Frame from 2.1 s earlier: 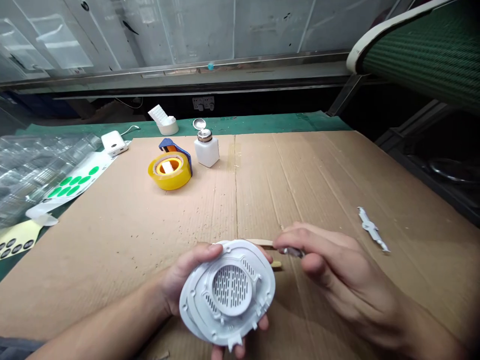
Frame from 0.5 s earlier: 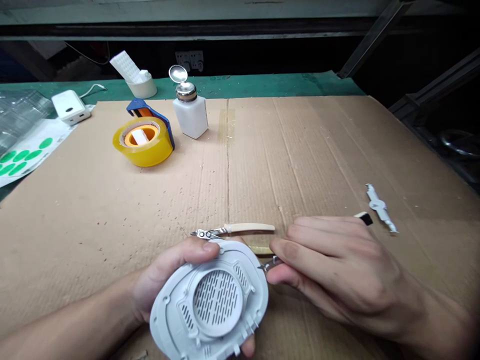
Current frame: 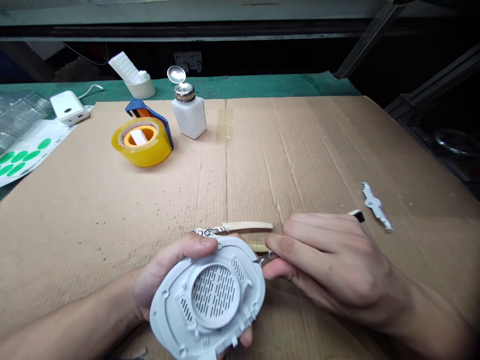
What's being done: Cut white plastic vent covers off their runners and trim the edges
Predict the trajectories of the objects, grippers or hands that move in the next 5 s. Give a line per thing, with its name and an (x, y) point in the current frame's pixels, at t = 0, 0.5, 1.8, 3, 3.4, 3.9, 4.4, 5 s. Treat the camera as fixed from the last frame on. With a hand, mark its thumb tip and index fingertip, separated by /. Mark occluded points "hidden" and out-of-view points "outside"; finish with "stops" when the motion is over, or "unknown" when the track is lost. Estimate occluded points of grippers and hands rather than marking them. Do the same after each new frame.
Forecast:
white oval vent cover: (212, 296) (212, 296) (213, 299) (215, 300) (159, 196) (138, 210) stops
white oval vent cover: hidden hidden hidden (153, 331) (134, 204) (171, 305) (208, 319) (207, 314)
metal utility knife: (287, 250) (287, 255) (286, 256) (319, 216) (321, 192) (309, 188) (278, 276) (278, 272)
left hand: (216, 237)/(273, 289) (219, 234)/(267, 301) (227, 240)/(269, 313) (212, 244)/(268, 293) (161, 221)/(156, 180) (141, 220)/(240, 255) (226, 228)/(287, 343) (219, 234)/(279, 332)
right hand: (261, 261)/(275, 260) (264, 269)/(272, 257) (262, 268)/(286, 274) (282, 208)/(288, 227) (299, 191)/(290, 179) (288, 201)/(286, 180) (261, 308)/(275, 288) (257, 290)/(282, 287)

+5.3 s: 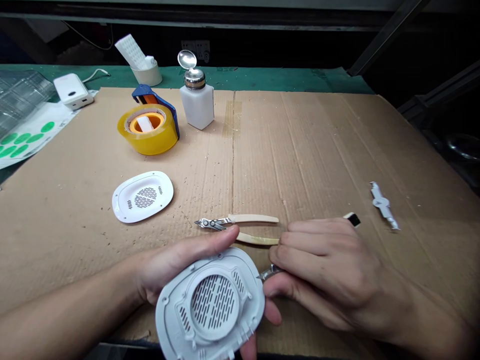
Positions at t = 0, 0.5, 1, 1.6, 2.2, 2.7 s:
metal utility knife: (285, 263) (284, 262) (285, 257) (287, 238) (293, 199) (297, 211)
left hand: (223, 228)/(282, 321) (238, 227)/(286, 330) (240, 228)/(288, 338) (237, 221)/(296, 348) (237, 222)/outside (232, 210)/(273, 295)
right hand: (263, 280)/(291, 283) (260, 276)/(293, 286) (260, 279)/(276, 271) (257, 231)/(271, 248) (280, 201)/(276, 182) outside/(194, 286)

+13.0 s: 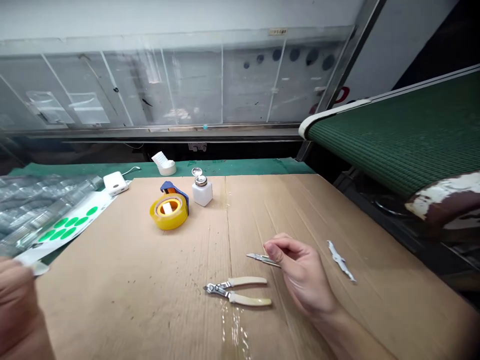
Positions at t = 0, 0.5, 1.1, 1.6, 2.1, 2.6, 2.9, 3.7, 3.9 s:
pair of white vent covers on a runner: hidden hidden (178, 250) (187, 250) (183, 253) (192, 255) (201, 258) (200, 251) (188, 257)
right hand: (264, 244)/(264, 250) (270, 243)/(264, 231) (274, 247)/(263, 231) (249, 294)/(260, 233) (248, 295)/(259, 234) (247, 285)/(254, 238) (243, 279)/(246, 239) (190, 265)/(189, 255) unknown

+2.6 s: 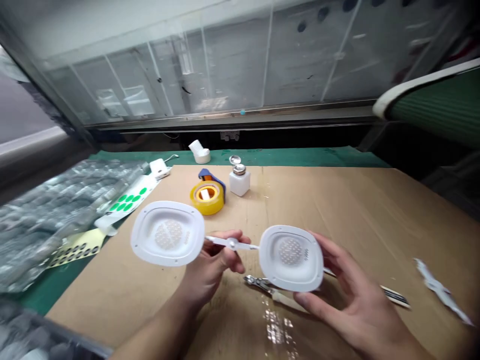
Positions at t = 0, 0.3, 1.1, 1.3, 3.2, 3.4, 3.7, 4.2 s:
pair of white vent covers on a runner: (233, 244) (241, 248) (240, 241) (231, 246) (233, 249) (234, 248) (239, 240) (259, 215)
left hand: (232, 249)/(235, 232) (241, 256)/(245, 239) (233, 260)/(244, 227) (232, 249)/(238, 242) (234, 255)/(238, 248) (235, 251)/(238, 245) (246, 262)/(252, 241) (259, 329)/(287, 303)
right hand: (293, 286)/(302, 236) (286, 278)/(291, 237) (227, 253)/(225, 242) unknown

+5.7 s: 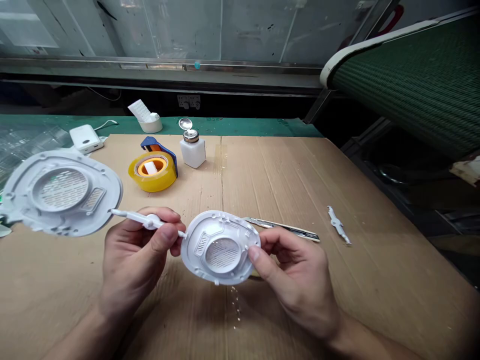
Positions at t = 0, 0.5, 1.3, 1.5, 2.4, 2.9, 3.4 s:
pair of white vent covers on a runner: (151, 222) (158, 232) (157, 229) (156, 225) (201, 221) (159, 177) (164, 180)
cream-handled flush cutters: (205, 249) (205, 249) (205, 249) (205, 249) (205, 249) (225, 251) (238, 245)
left hand: (180, 224)/(177, 218) (189, 231)/(184, 226) (185, 231)/(183, 225) (182, 227)/(180, 219) unknown
right hand: (250, 247)/(252, 256) (258, 233)/(259, 253) (258, 237)/(268, 264) (280, 224)/(265, 248) (249, 265)/(274, 200) (242, 247)/(247, 246) (243, 249)/(242, 269)

